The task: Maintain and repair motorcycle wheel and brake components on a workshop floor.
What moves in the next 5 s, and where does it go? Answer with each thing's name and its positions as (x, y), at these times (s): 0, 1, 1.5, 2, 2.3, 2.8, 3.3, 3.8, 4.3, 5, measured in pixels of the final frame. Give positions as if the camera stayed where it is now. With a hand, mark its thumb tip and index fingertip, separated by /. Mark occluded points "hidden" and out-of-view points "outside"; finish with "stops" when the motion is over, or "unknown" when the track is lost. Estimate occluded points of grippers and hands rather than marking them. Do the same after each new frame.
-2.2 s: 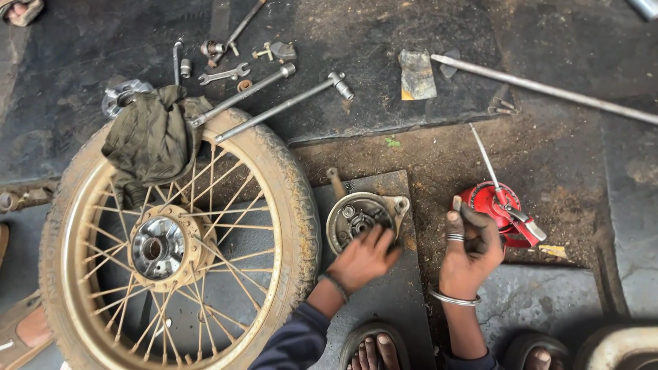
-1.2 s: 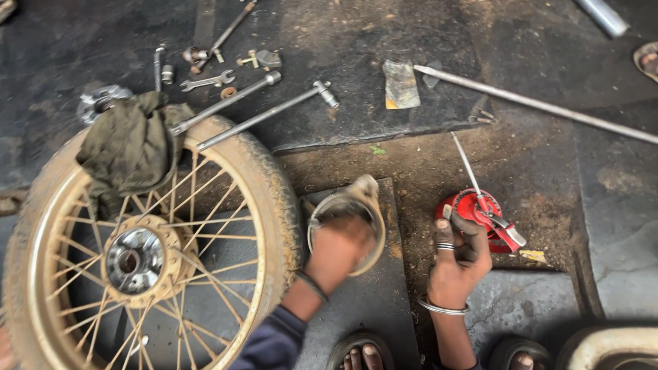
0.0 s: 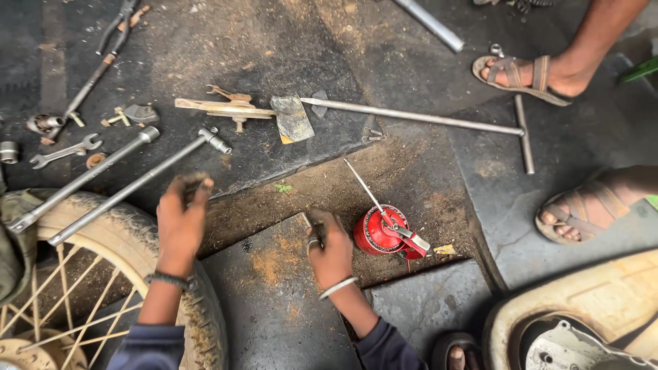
olive green rag: (12, 252) (12, 252) outside outside outside outside outside stops
small rusty metal part with threaded tip: (135, 16) (135, 16) (135, 16) (135, 16) (135, 16) (135, 16) (135, 16) (131, 42) (97, 35) (7, 47)
right hand: (315, 233)/(312, 214) (248, 218)/(232, 195) (264, 180)/(238, 178) (269, 189)/(247, 180) (265, 193)/(243, 185) (267, 188)/(243, 184) (269, 203)/(258, 194) (247, 210)/(247, 206) (238, 180)/(230, 170) (178, 198)/(192, 196)

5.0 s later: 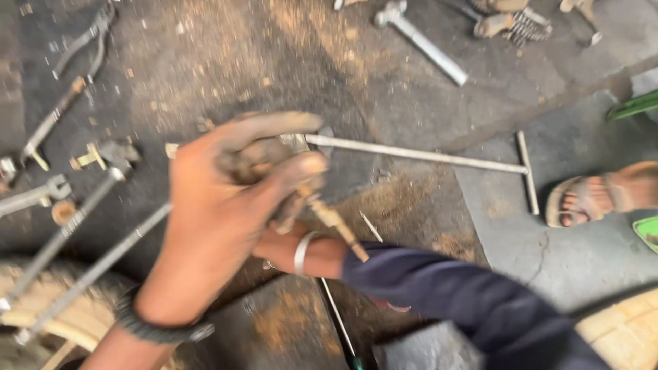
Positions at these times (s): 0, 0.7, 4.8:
red oil can: (396, 304) (396, 304) (467, 367)
small rusty metal part with threaded tip: (324, 211) outside (364, 282)
left hand: (322, 165)/(318, 120) outside (356, 265)/(356, 264)
right hand: (243, 245)/(246, 240) outside outside

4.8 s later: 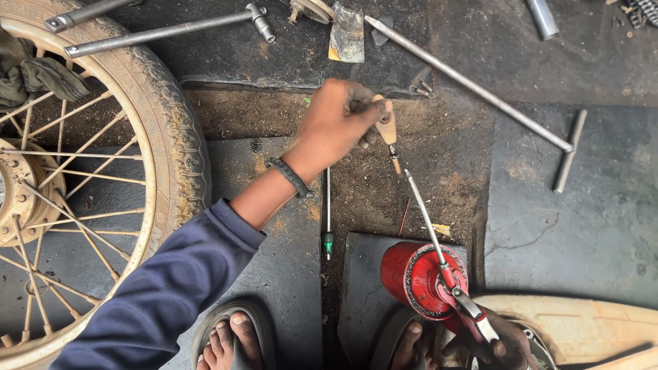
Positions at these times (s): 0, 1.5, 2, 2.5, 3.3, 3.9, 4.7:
red oil can: (425, 280) hidden hidden (518, 192) stops
small rusty metal part with threaded tip: (387, 125) (393, 144) (364, 156) (359, 167) (229, 96) (243, 91) (233, 111)
left hand: (387, 106)/(385, 113) (392, 143)/(390, 135) (359, 158)/(359, 148) (346, 168)/(357, 160) (208, 105)/(212, 74) (235, 100)/(225, 76) (219, 121)/(217, 96)

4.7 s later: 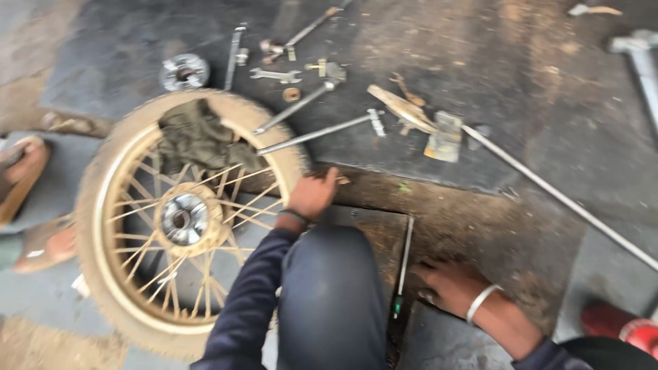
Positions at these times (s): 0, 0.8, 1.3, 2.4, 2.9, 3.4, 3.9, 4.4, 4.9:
small rusty metal part with threaded tip: (341, 180) (338, 191) hidden hidden (384, 169) (384, 144) (380, 173) hidden hidden
spoked motorcycle wheel: (189, 219) (189, 219) (189, 219) (190, 221) (318, 214) (324, 195) (269, 196) (221, 219) (230, 241)
left hand: (330, 187)/(332, 168) (329, 195)/(336, 174) (328, 197)/(333, 178) (348, 192)/(352, 168) (395, 155)/(388, 151) (392, 149)/(386, 139) (384, 166)/(375, 153) (377, 165)/(379, 152) (399, 218)/(404, 207)
right hand: (428, 299)/(409, 269) (415, 301)/(401, 274) (417, 314)/(394, 280) (564, 359)/(547, 302) outside outside outside outside outside/(604, 365)

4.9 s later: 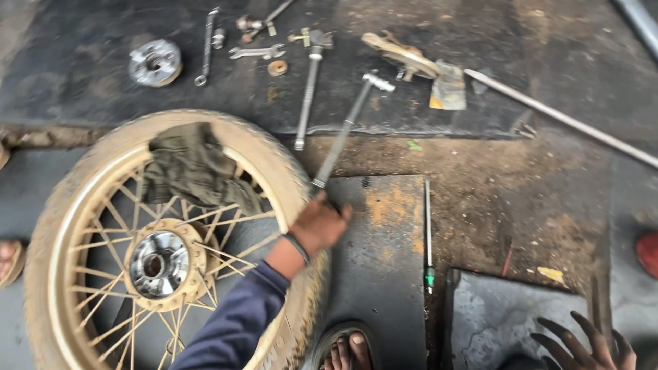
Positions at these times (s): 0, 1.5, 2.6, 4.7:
small rusty metal part with threaded tip: hidden (342, 207) (318, 197) (332, 186)
left hand: (336, 217)/(341, 207) (336, 213)/(332, 196) (313, 204)/(308, 186) (329, 190)/(319, 178)
right hand: (546, 356)/(542, 330) (531, 180)/(507, 161) outside unknown

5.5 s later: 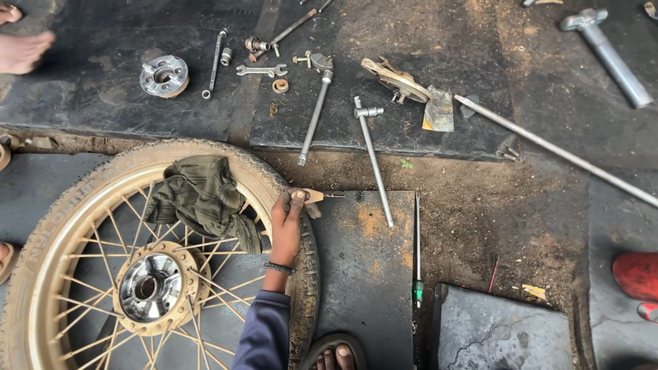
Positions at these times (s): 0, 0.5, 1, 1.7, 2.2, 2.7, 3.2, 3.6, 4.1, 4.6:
small rusty metal part with threaded tip: (311, 195) (323, 199) (328, 198) (315, 194) (308, 190) (310, 194) (306, 200) (311, 199) (333, 204) (323, 216)
left hand: (300, 194)/(308, 195) (319, 194)/(312, 191) (325, 199)/(316, 192) (312, 193)/(309, 189) (301, 195)/(298, 191) (304, 195)/(301, 192) (301, 204)/(293, 196) (306, 204)/(298, 193) (326, 219)/(323, 192) (318, 225)/(311, 213)

